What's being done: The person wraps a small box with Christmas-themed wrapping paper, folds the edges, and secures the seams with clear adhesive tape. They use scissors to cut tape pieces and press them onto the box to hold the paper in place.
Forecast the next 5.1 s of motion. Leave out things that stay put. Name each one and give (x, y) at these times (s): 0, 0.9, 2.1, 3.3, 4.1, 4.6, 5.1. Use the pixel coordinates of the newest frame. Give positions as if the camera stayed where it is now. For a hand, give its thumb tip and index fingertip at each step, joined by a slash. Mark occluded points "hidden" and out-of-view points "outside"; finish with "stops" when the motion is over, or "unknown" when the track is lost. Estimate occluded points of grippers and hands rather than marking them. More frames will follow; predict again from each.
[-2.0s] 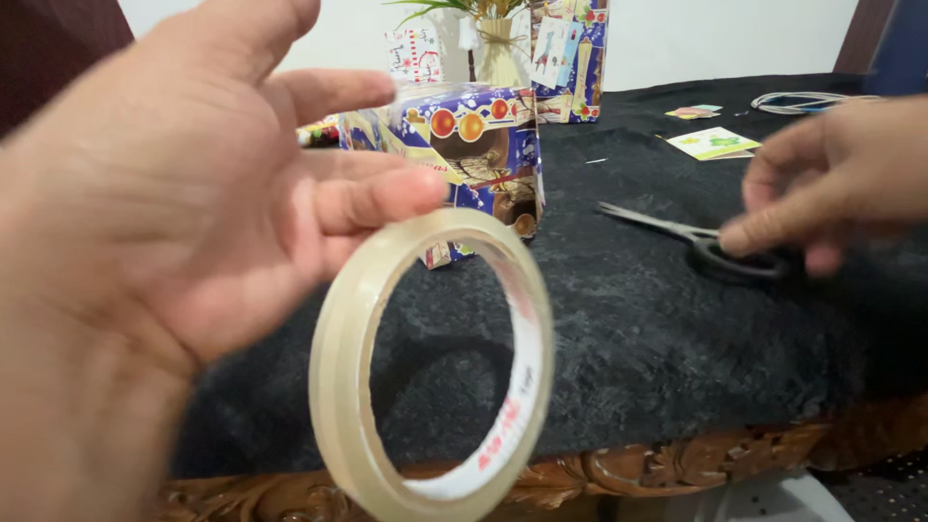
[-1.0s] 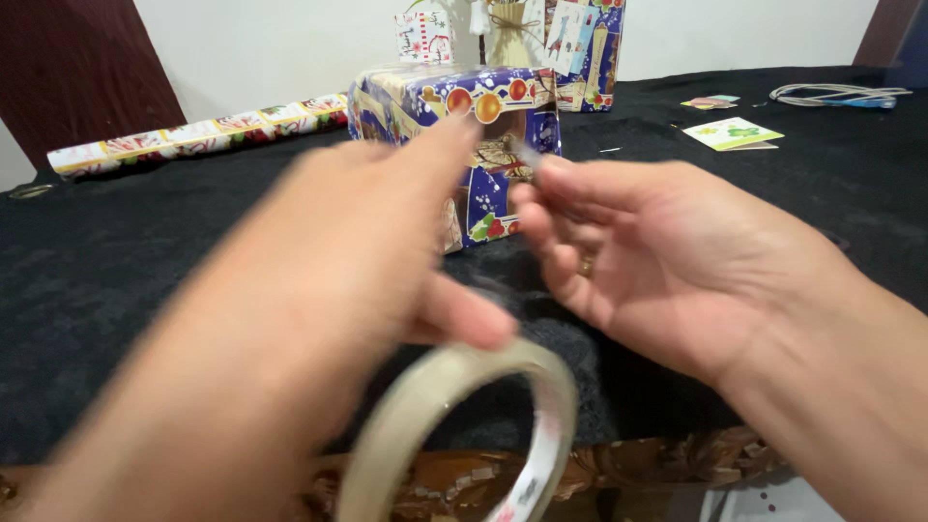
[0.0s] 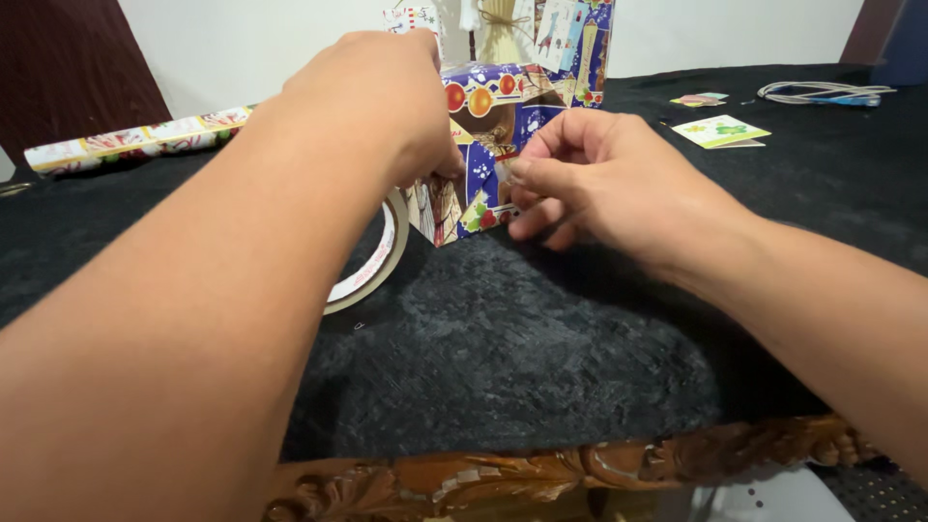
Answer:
roll of clear tape: (355, 254) (362, 247) (362, 250) (302, 238) (406, 288) (418, 322) (433, 329)
black-handled scissors: hidden hidden (742, 229) (742, 229) (742, 229) (742, 229) (710, 228)
piece of clear tape: (506, 171) (499, 152) hidden hidden hidden hidden hidden
left hand: (443, 183)/(414, 89) (442, 179)/(416, 71) (452, 181)/(420, 78) (447, 65)/(388, 99) (457, 16)/(467, 12) (491, 165)/(449, 117) (493, 230)/(472, 238)
right hand: (516, 165)/(526, 176) (509, 155)/(519, 164) (490, 159)/(532, 204) (493, 202)/(504, 229) (504, 163)/(484, 182) (518, 165)/(498, 184) (636, 199)/(629, 188)

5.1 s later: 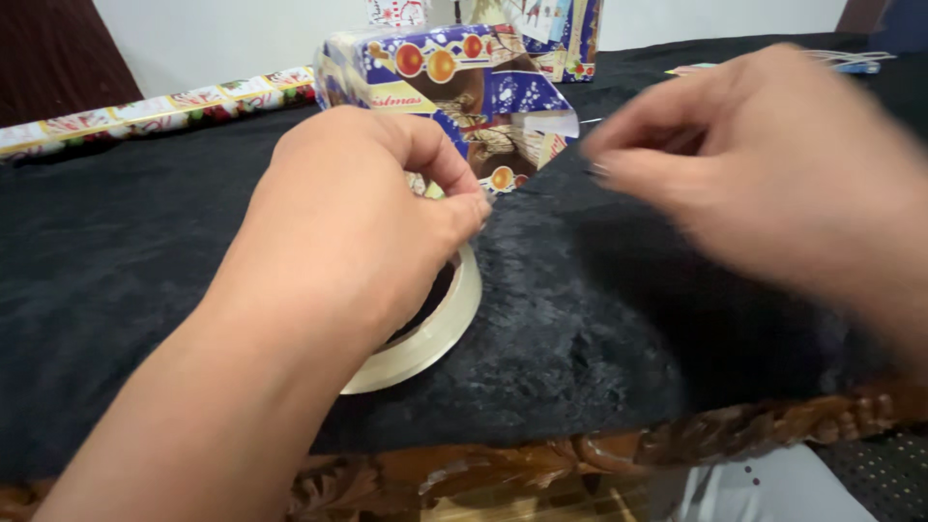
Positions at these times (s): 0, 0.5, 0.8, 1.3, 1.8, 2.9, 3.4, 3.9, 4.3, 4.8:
roll of clear tape: (413, 319) (391, 257) (431, 226) (497, 250) (452, 252) (281, 256) (280, 261) (328, 276) (373, 279) (382, 288)
black-handled scissors: (703, 203) (678, 203) (733, 67) (514, 64) (448, 138) (560, 148) (587, 170) (703, 200) (705, 215) (705, 215)
piece of clear tape: hidden hidden hidden hidden hidden hidden (348, 51) (382, 51) (406, 54) (429, 72)
left hand: (473, 211)/(452, 221) (451, 108)/(450, 124) (425, 46)/(445, 64) (403, 86)/(422, 100) (327, 47)/(324, 56) (351, 113)/(353, 92) (337, 124)/(334, 50) outside/(367, 53) outside/(389, 54) outside/(437, 77)
right hand: (624, 176)/(618, 164) (746, 236)/(776, 216) (748, 97)/(746, 124) (536, 169)/(504, 149) (508, 225)/(500, 225) (643, 166)/(655, 248) (646, 221)/(687, 224) (771, 232)/(789, 172) (615, 97)/(641, 115) (442, 66)/(440, 93)

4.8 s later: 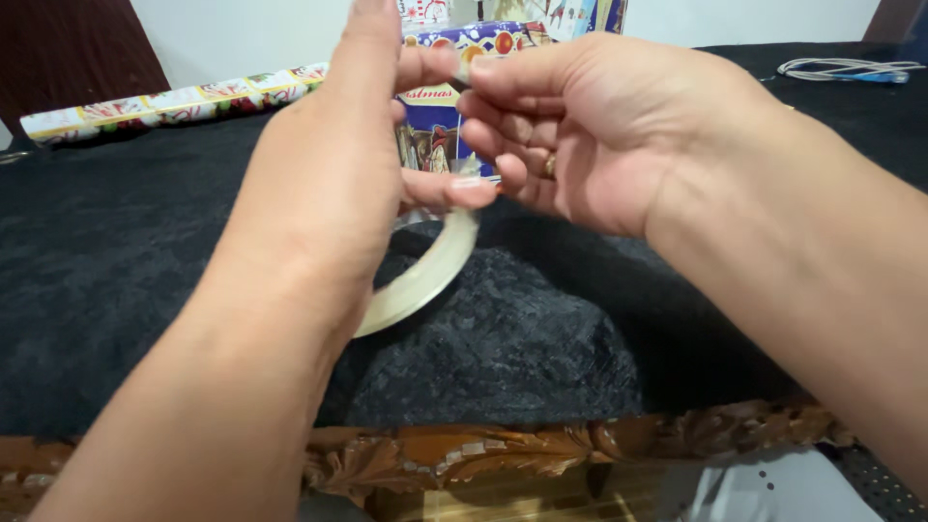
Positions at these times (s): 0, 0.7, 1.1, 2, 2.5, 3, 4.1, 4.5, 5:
roll of clear tape: (410, 273) (316, 242) (334, 250) (358, 240) (367, 244) (395, 273) (421, 288) (446, 299) (339, 250)
black-handled scissors: (734, 208) (734, 208) (734, 208) (734, 208) (734, 208) (734, 208) (690, 213) (684, 214) (656, 183)
box in blue Christmas wrapping paper: (442, 109) (448, 119) (449, 118) (443, 116) (465, 107) stops
piece of clear tape: (463, 67) (462, 81) (465, 90) hidden hidden hidden hidden hidden hidden
left hand: outside/(472, 72) (424, 97)/(423, 20) (447, 94)/(416, 26) (433, 67)/(407, 35) (358, 44)/outside (405, 46)/(405, 5) (517, 202)/(493, 212) (501, 190)/(481, 196) (412, 123)/(417, 135)
right hand: (475, 61)/(472, 88) (484, 79)/(480, 93) (479, 80)/(475, 92) (460, 98)/(479, 132) (466, 155)/(454, 175) (473, 168)/(469, 185) (556, 184)/(547, 192) (776, 235)/(758, 214) (692, 241)/(727, 237)

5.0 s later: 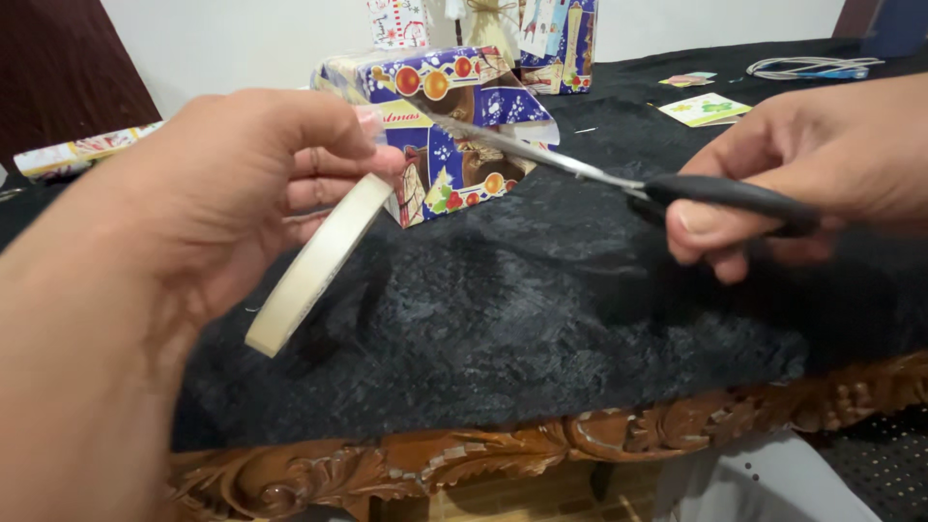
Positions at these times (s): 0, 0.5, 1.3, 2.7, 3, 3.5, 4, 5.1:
roll of clear tape: (319, 265) (339, 303) (333, 318) (337, 313) (360, 293) (372, 284) (384, 275) (375, 278)
black-handled scissors: (624, 184) (594, 208) (678, 222) hidden hidden hidden (636, 216) (636, 216)
box in blue Christmas wrapping paper: (432, 133) (432, 133) (432, 133) (432, 133) (412, 137) (410, 135) (411, 134) (426, 134)
piece of clear tape: hidden (419, 150) (403, 160) (452, 185) (439, 193) (438, 195) (441, 189) hidden
left hand: (381, 144)/(388, 154) (421, 183)/(422, 169) (406, 222)/(404, 182) (401, 182)/(372, 153) (416, 208)/(334, 53) (427, 206)/(351, 52) (427, 192)/(356, 59) (432, 178)/(356, 46)
right hand: (661, 238)/(698, 232) (643, 259)/(659, 240) (733, 251)/(756, 203) (461, 178)/(467, 188) (454, 181)/(459, 180) (446, 181)/(453, 176) (453, 183)/(458, 175) (535, 95)/(535, 46)

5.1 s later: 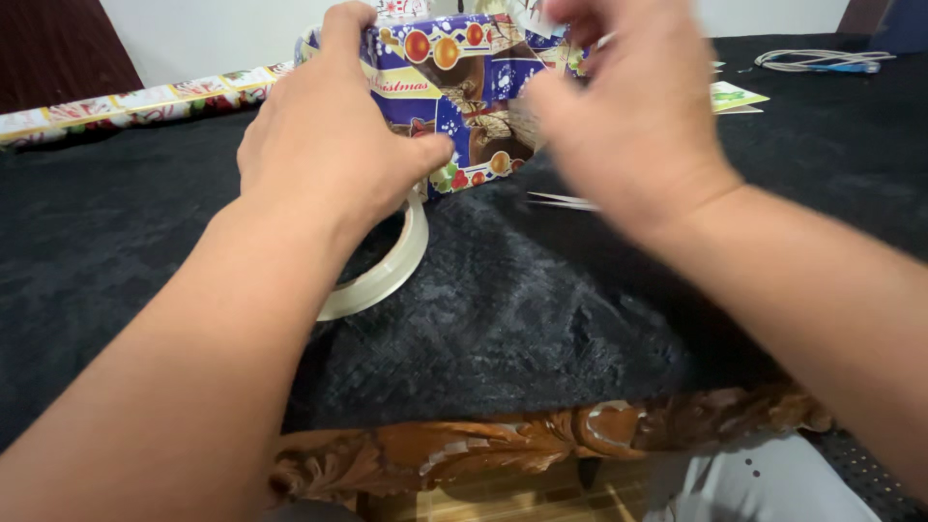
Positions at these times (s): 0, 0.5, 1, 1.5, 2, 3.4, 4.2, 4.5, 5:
roll of clear tape: (370, 261) (352, 240) (392, 218) (285, 220) (292, 225) (299, 218) stops
box in blue Christmas wrapping paper: (435, 104) (436, 105) (433, 99) (392, 113) (395, 118) (405, 113) stops
left hand: (434, 157)/(356, 7) (442, 100)/(362, 12) (452, 114)/(365, 15) (385, 138)/(333, 32) (411, 120)/(337, 30) (406, 130)/(366, 72) (408, 142)/(354, 67) stops
right hand: (550, 70)/(554, 15) (504, 146)/(488, 113) (510, 75)/(497, 51) (478, 66)/(478, 61) (447, 51)/(461, 31) (481, 189)/(496, 179) (479, 182)/(506, 181) (448, 85)/(490, 86) (454, 84)/(490, 97)

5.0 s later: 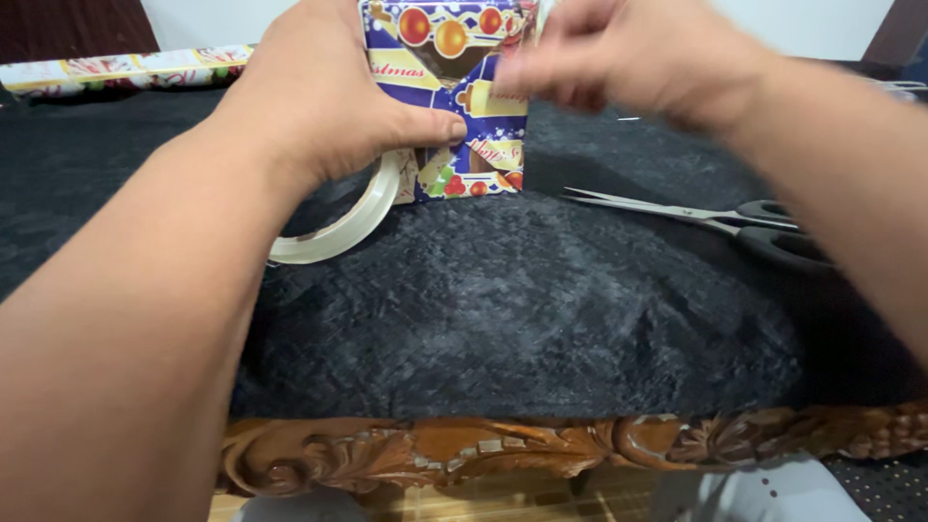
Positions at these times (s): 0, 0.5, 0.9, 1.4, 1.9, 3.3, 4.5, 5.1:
roll of clear tape: (331, 206) (327, 210) (317, 206) (326, 206) (332, 212) (407, 160) (476, 137) (475, 191)
box in blue Christmas wrapping paper: (444, 99) (446, 99) (446, 107) (460, 105) (461, 108) (444, 87) (435, 122) (435, 122)
left hand: (447, 135)/(403, 53) (447, 136)/(386, 6) (445, 146)/(393, 6) (459, 144)/(410, 3) (455, 147)/(404, 12) (341, 32)/(365, 39) outside outside
right hand: (503, 78)/(537, 94) (505, 130)/(553, 143) (508, 51)/(524, 91) (539, 73)/(559, 113) (519, 136)/(536, 143) (540, 52)/(487, 4) outside/(545, 2) (498, 79)/(467, 134)

